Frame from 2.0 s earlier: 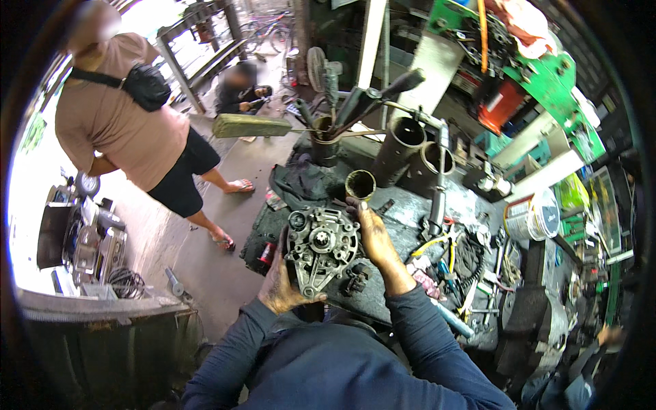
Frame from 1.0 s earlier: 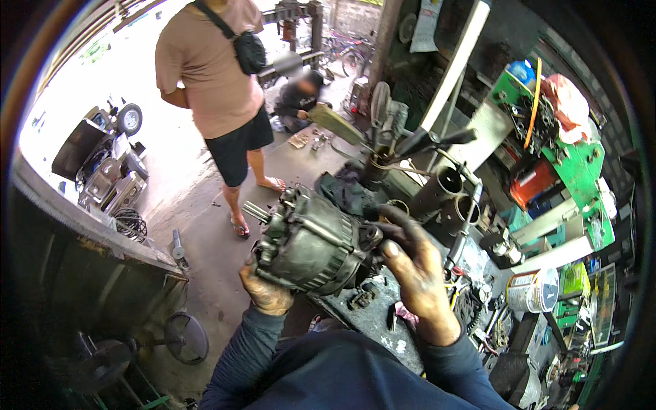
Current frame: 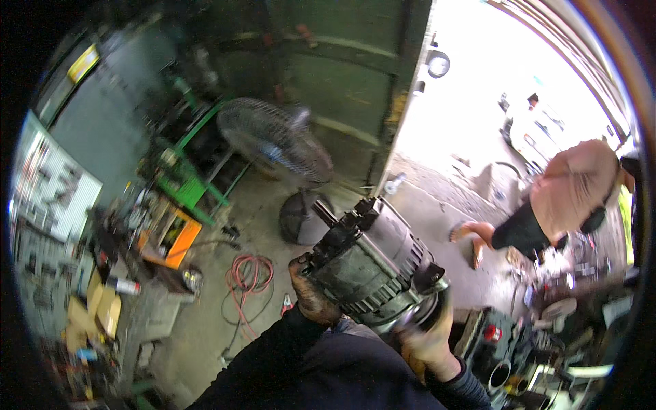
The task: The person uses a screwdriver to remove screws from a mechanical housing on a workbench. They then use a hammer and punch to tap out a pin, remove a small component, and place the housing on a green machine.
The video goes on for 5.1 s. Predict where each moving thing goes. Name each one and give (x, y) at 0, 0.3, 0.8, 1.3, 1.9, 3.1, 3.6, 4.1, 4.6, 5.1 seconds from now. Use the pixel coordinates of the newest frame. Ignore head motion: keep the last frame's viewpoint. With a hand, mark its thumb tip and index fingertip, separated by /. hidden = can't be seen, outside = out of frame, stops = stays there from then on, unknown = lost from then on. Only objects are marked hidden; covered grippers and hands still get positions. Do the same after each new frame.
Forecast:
metal alternator housing: (374, 269) (316, 264) (213, 236) (128, 197) (144, 160) (199, 107) (202, 113) (194, 132) (201, 129) (201, 114)
left hand: (296, 255)/(335, 240) (230, 286)/(264, 250) (170, 272)/(183, 233) (96, 196)/(105, 167) (121, 172)/(129, 171) (182, 120)/(184, 120) (188, 127)/(188, 127) (180, 152)/(183, 146) (186, 138)/(188, 142) (189, 117)/(193, 118)
right hand: (388, 326)/(422, 276) (374, 256)/(339, 270) (258, 209)/(243, 226) (161, 172)/(154, 185) (154, 141)/(150, 148) (228, 110)/(229, 116) (220, 83)/(220, 86) (212, 104)/(213, 108) (214, 101)/(215, 108) (212, 92)/(214, 99)

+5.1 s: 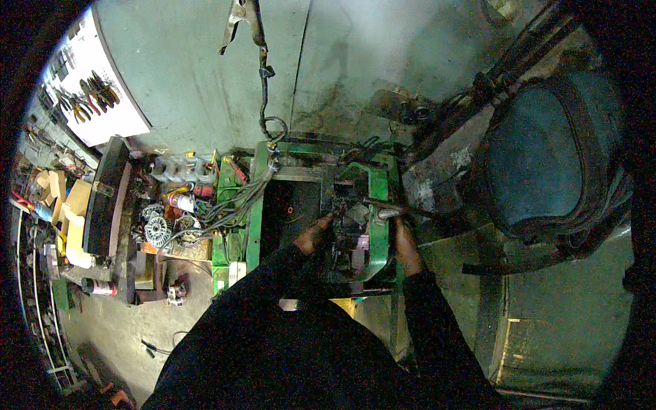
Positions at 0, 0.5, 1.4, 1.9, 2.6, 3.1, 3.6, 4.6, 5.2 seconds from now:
metal alternator housing: (352, 228) (355, 229) (375, 226) (389, 223) (386, 221) (382, 223) (376, 226) (368, 226) (367, 225)
metal T-handle clamp screw: (402, 209) (402, 209) (422, 207) (431, 206) (428, 207) (416, 213) (407, 214) (401, 207) (388, 210)
left hand: (332, 222)/(338, 214) (353, 244)/(351, 205) (373, 239)/(369, 195) (386, 228)/(378, 193) (384, 233)/(384, 201) (381, 234)/(379, 203) (373, 248)/(370, 204) (368, 248)/(356, 200) (367, 247)/(356, 203)
right hand: (397, 217)/(387, 217) (417, 220)/(423, 210) (435, 260)/(409, 240) (463, 239)/(448, 219) (460, 233)/(451, 220) (451, 246)/(447, 234) (448, 255)/(440, 239) (436, 263)/(405, 224) (380, 214)/(392, 202)

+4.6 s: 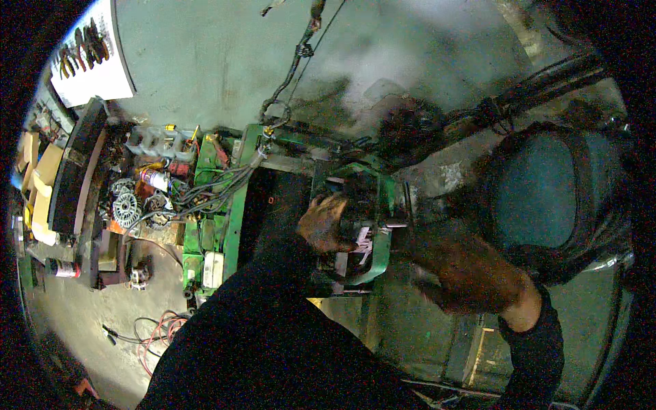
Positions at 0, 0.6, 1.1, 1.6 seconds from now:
metal T-handle clamp screw: (409, 220) (390, 220) (385, 223) (410, 236)
right hand: (431, 276)/(408, 236) (379, 222)/(392, 211) (398, 224)/(402, 207) (397, 232)/(380, 215)

